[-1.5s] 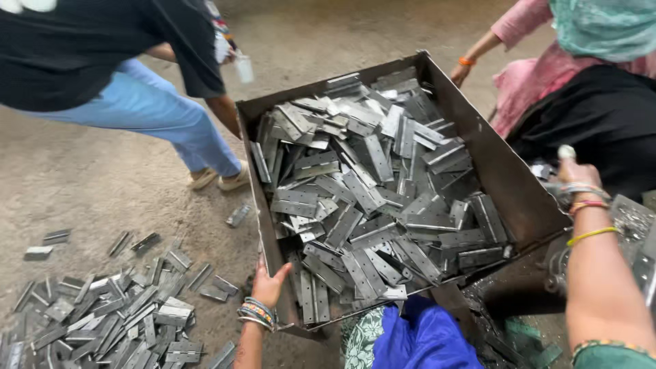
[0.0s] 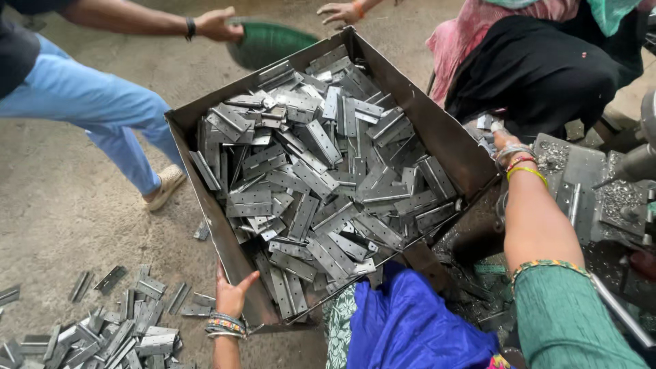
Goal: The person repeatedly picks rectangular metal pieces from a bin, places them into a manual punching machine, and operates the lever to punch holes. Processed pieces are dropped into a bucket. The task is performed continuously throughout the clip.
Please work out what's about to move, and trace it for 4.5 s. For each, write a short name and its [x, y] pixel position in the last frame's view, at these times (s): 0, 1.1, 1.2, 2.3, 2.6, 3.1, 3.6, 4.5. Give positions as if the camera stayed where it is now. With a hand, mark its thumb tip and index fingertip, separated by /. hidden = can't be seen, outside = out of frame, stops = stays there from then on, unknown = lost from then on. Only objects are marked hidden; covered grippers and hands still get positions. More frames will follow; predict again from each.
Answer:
metal press lever handle: [618, 311] [580, 282] [593, 299] [579, 293] [581, 292] [584, 291] stops
left hand: [256, 273]/[226, 252] [241, 280]/[216, 258] [243, 279]/[217, 255] [249, 282]/[227, 262] [248, 282]/[225, 264] [247, 282]/[223, 264] [248, 283]/[222, 264] [249, 278]/[222, 260]
right hand: [490, 128]/[494, 141] [627, 285]/[644, 278] [644, 318]/outside [611, 330]/[624, 323] stops

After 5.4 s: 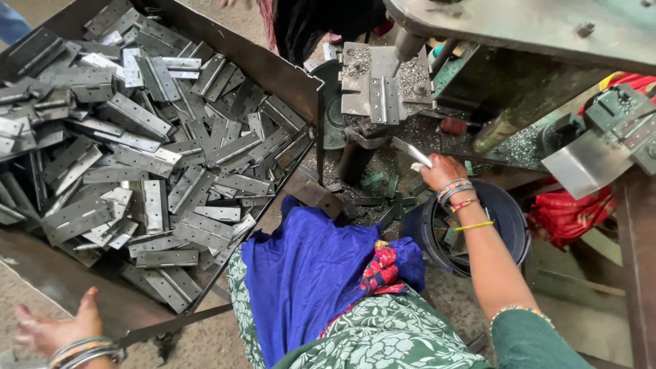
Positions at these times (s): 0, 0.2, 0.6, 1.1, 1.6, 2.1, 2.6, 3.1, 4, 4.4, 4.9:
metal press lever handle: [416, 154] [416, 153] [417, 164] [415, 167] [416, 171] [414, 169] [415, 173] [408, 174] [421, 147] [419, 153] [417, 160]
steel hinge with holes: [384, 100] [384, 100] [390, 91] [395, 84] [391, 79] [394, 69] [395, 58] [393, 48] stops
steel hinge with holes: hidden hidden hidden hidden [281, 136] [281, 136] [281, 136] [281, 136] [270, 135] [367, 144] [390, 95]
left hand: [90, 291]/[8, 306] [213, 198]/[181, 183] [398, 120]/[380, 96] [396, 110]/[388, 88] [391, 103]/[385, 84] [390, 97]/[386, 78] [395, 92]/[389, 72] [393, 82]/[386, 62] [273, 131]/[262, 132] [344, 140]/[340, 132] [384, 133]/[379, 111]
right hand: [419, 168]/[431, 165] [418, 166]/[429, 165] [420, 179]/[429, 174] [426, 190]/[431, 176] [431, 199]/[434, 195] [431, 196]/[433, 194] [426, 199]/[430, 197] [408, 200]/[415, 199] [429, 171]/[439, 158] [392, 141]/[390, 129] [393, 134]/[391, 106]

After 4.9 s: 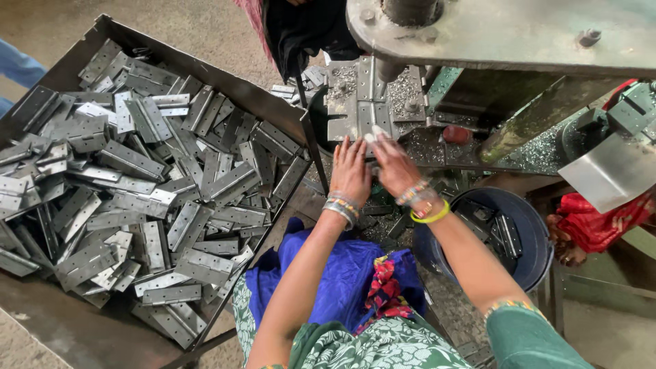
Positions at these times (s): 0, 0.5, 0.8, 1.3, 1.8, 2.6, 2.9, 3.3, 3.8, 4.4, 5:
metal press lever handle: [410, 188] [410, 192] [410, 196] [414, 194] [413, 188] [403, 197] [418, 186] [423, 188] [423, 188] [416, 187] [415, 197]
steel hinge with holes: [373, 124] [374, 120] [375, 114] [373, 105] [376, 87] [372, 75] [377, 111] [378, 134] [372, 127] [375, 118] [373, 103]
left hand: [370, 165]/[363, 142] [376, 142]/[366, 121] [375, 139]/[365, 117] [374, 127]/[363, 108] [379, 122]/[369, 100] [376, 101]/[364, 78] [386, 147]/[377, 126] [399, 150]/[405, 139] [355, 145]/[351, 136] [378, 142]/[370, 123] [378, 124]/[368, 104]
right hand: [379, 165]/[374, 137] [423, 214]/[432, 205] [424, 223]/[432, 208] [432, 219]/[435, 213] [431, 215]/[434, 209] [407, 225]/[412, 219] [433, 208]/[440, 199] [435, 181]/[458, 143] [368, 142]/[367, 134] [424, 209]/[434, 204] [428, 221]/[439, 209]

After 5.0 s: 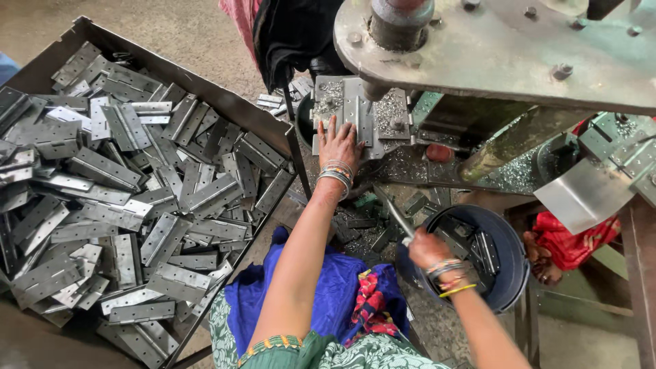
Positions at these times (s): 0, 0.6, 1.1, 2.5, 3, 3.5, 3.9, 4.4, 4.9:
metal press lever handle: [398, 215] [389, 217] [395, 204] [379, 201] [404, 209] stops
steel hinge with holes: [358, 121] [360, 104] [358, 99] hidden hidden hidden hidden [355, 101] [355, 101]
steel hinge with holes: hidden hidden hidden [209, 200] [220, 255] [232, 290] [235, 306] [287, 266] [329, 226]
left hand: [362, 142]/[353, 123] [365, 131]/[355, 110] [367, 133]/[351, 110] [210, 206]/[207, 200] [207, 264]/[210, 255] [216, 295]/[221, 287] [222, 306]/[226, 298] [280, 268]/[278, 259] [323, 244]/[310, 228]
right hand: [410, 240]/[422, 228] [398, 236]/[406, 225] [396, 232]/[392, 229] [384, 210]/[390, 202] [385, 291]/[362, 271] outside/[407, 368] outside [371, 275]/[370, 262] [343, 246]/[349, 234]

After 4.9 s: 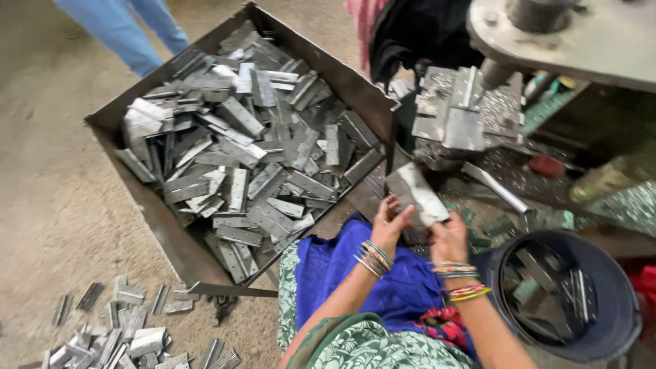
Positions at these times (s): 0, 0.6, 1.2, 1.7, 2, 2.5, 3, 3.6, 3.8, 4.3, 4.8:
metal press lever handle: [500, 190] [500, 190] [500, 190] [500, 190] [500, 190] [500, 190] [493, 185] [470, 216] stops
steel hinge with holes: [416, 195] [467, 127] [464, 118] [464, 127] [464, 127] [464, 127] [465, 121] [466, 118] [467, 118] [469, 107] [476, 90]
left hand: [408, 207]/[397, 194] [361, 202]/[362, 194] [273, 157]/[279, 153] [278, 141]/[283, 138] [284, 161]/[290, 158] [365, 158]/[362, 155] [462, 146]/[460, 120] [460, 144]/[456, 122] [462, 144]/[457, 120] [466, 135]/[458, 113] [474, 132]/[465, 107]
right hand: [426, 216]/[435, 208] [466, 147]/[462, 140] [437, 155]/[438, 131] [310, 273]/[310, 283] [416, 206]/[409, 214] [567, 250]/[570, 237] [499, 202]/[509, 202] [469, 236]/[486, 224] [479, 237]/[489, 235] [478, 241]/[485, 235] [477, 241]/[485, 229]

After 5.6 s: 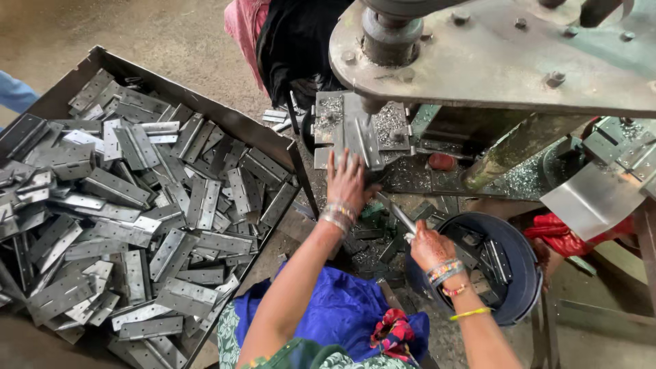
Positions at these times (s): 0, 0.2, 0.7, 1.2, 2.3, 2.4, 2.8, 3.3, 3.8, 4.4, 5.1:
metal press lever handle: [401, 215] [402, 219] [401, 220] hidden [399, 219] [401, 230] [399, 216] [397, 221] [390, 228] [402, 207] [403, 225]
steel hinge with holes: [362, 141] [371, 177] [389, 183] [356, 161] [356, 137] [357, 136] [359, 123] [360, 119] [358, 111] [353, 118] [353, 118]
steel hinge with holes: [223, 244] [223, 244] [223, 244] [223, 244] [223, 244] [223, 244] [223, 244] [223, 244] [223, 244] [228, 246] [303, 232]
left hand: [377, 186]/[361, 157] [371, 204]/[378, 188] [357, 178]/[353, 168] [361, 182]/[351, 164] [362, 156]/[352, 137] [361, 154]/[352, 136] [363, 146]/[356, 127] [370, 153]/[356, 132] [371, 141]/[354, 117] [226, 252]/[230, 235] [294, 226]/[291, 215]
right hand: [415, 237]/[421, 229] [410, 240]/[418, 222] [397, 189]/[400, 180] [392, 211]/[390, 183] [417, 249]/[422, 246] [408, 251]/[413, 248] [418, 243]/[425, 233] [415, 248]/[419, 239] [396, 250]/[403, 227] [416, 226]/[425, 219] [327, 252]/[320, 234]

